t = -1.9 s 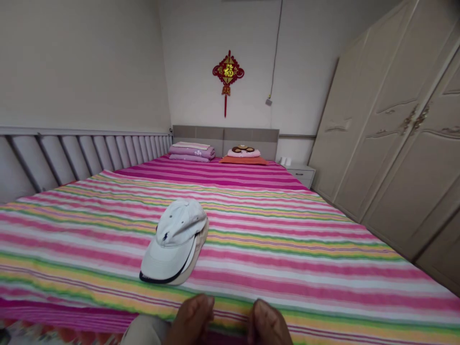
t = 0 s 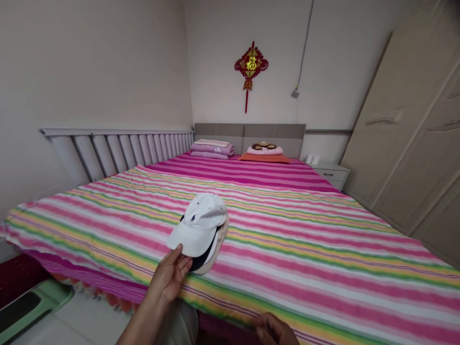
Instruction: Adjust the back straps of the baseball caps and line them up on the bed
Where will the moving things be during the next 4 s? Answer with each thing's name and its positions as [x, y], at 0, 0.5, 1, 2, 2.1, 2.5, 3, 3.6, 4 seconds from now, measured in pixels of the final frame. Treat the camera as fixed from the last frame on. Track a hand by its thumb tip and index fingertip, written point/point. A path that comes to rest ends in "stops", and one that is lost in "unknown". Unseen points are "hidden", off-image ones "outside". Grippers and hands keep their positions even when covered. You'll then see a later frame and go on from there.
pale blue baseball cap with pony logo: [199, 223] [229, 219] [282, 284] [284, 311] [284, 313] [274, 328] [271, 336] outside outside
left hand: [183, 248]/[182, 247] [217, 257]/[212, 242] [241, 302]/[255, 310] [231, 251]/[245, 242] [233, 250]/[245, 247] [234, 265]/[241, 257] [237, 269]/[244, 267] [260, 287]/[252, 279] [268, 291]/[259, 287]

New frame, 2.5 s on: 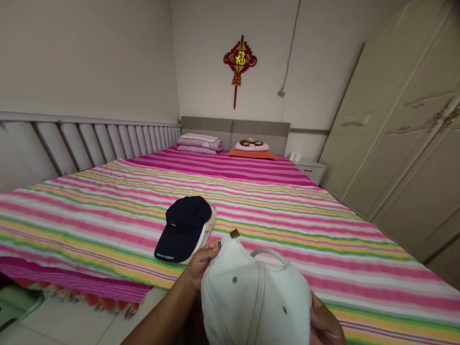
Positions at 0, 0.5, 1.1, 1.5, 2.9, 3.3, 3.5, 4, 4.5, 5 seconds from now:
pale blue baseball cap with pony logo: [255, 302] [252, 308] [246, 317] [242, 321] outside outside outside outside stops
left hand: [220, 251]/[227, 244] [223, 254]/[230, 252] [243, 265]/[236, 261] [251, 269]/[243, 267] [259, 281]/[256, 267] [255, 269]/[256, 255] [252, 276]/[251, 264] [240, 276]/[240, 266] [243, 284]/[243, 271] [252, 298]/[248, 272]
right hand: [311, 308]/[289, 288] [299, 304]/[283, 283] [310, 302]/[302, 310] [300, 284]/[285, 282] [296, 278]/[291, 289] [301, 287]/[308, 310] [310, 284]/[318, 305] [260, 280]/[263, 301] [258, 284]/[262, 306] [256, 283]/[260, 308]

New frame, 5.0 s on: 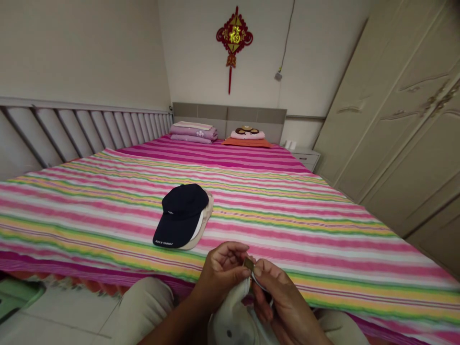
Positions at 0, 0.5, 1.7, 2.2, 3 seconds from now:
pale blue baseball cap with pony logo: [239, 318] [240, 320] [249, 307] [251, 303] [249, 302]
left hand: [250, 275]/[246, 252] [248, 276]/[244, 250] [244, 239]/[249, 240] [256, 256]/[250, 262] unknown
right hand: [254, 262]/[258, 283] [254, 268]/[256, 286] [260, 253]/[268, 271] [260, 253]/[267, 267] [275, 264]/[270, 272]

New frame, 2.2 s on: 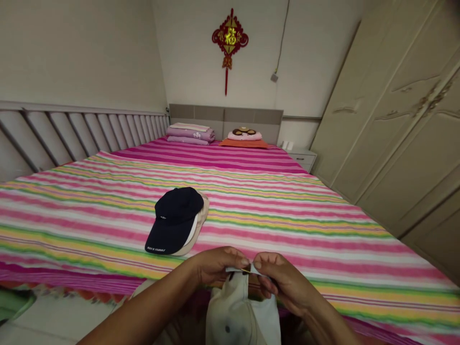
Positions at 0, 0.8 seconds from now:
right hand: [253, 260]/[260, 274] [268, 272]/[263, 279]

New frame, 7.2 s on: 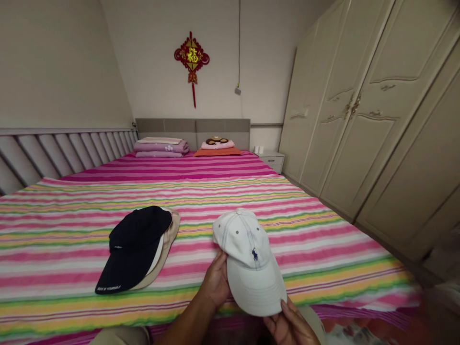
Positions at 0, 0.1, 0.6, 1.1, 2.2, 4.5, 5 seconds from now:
pale blue baseball cap with pony logo: [248, 259] [254, 250] [276, 221] [277, 223] hidden [275, 236] [275, 236]
left hand: [229, 249]/[235, 242] [229, 248]/[237, 243] [233, 272]/[234, 269] [233, 274]/[235, 271] [233, 275]/[235, 271] [114, 302]/[114, 302] [107, 286]/[103, 286]
right hand: [281, 300]/[278, 284] [284, 289]/[281, 272] [293, 242]/[297, 242] [285, 246]/[288, 244] unknown

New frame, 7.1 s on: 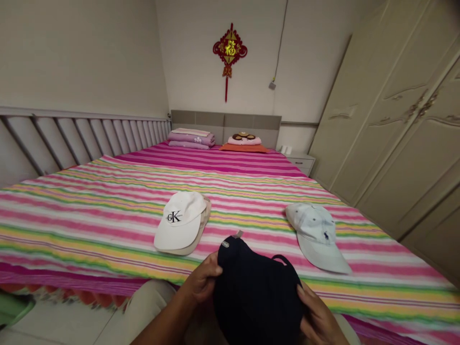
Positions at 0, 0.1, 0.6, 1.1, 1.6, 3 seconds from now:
navy baseball cap with lettered brim: [257, 295] [255, 296] [251, 309] [254, 319] [257, 324] [253, 330]
left hand: [225, 269]/[232, 259] [225, 258]/[231, 260] [231, 271]/[237, 257] [243, 270]/[244, 266] [251, 274]/[253, 268] [252, 279]/[253, 272]

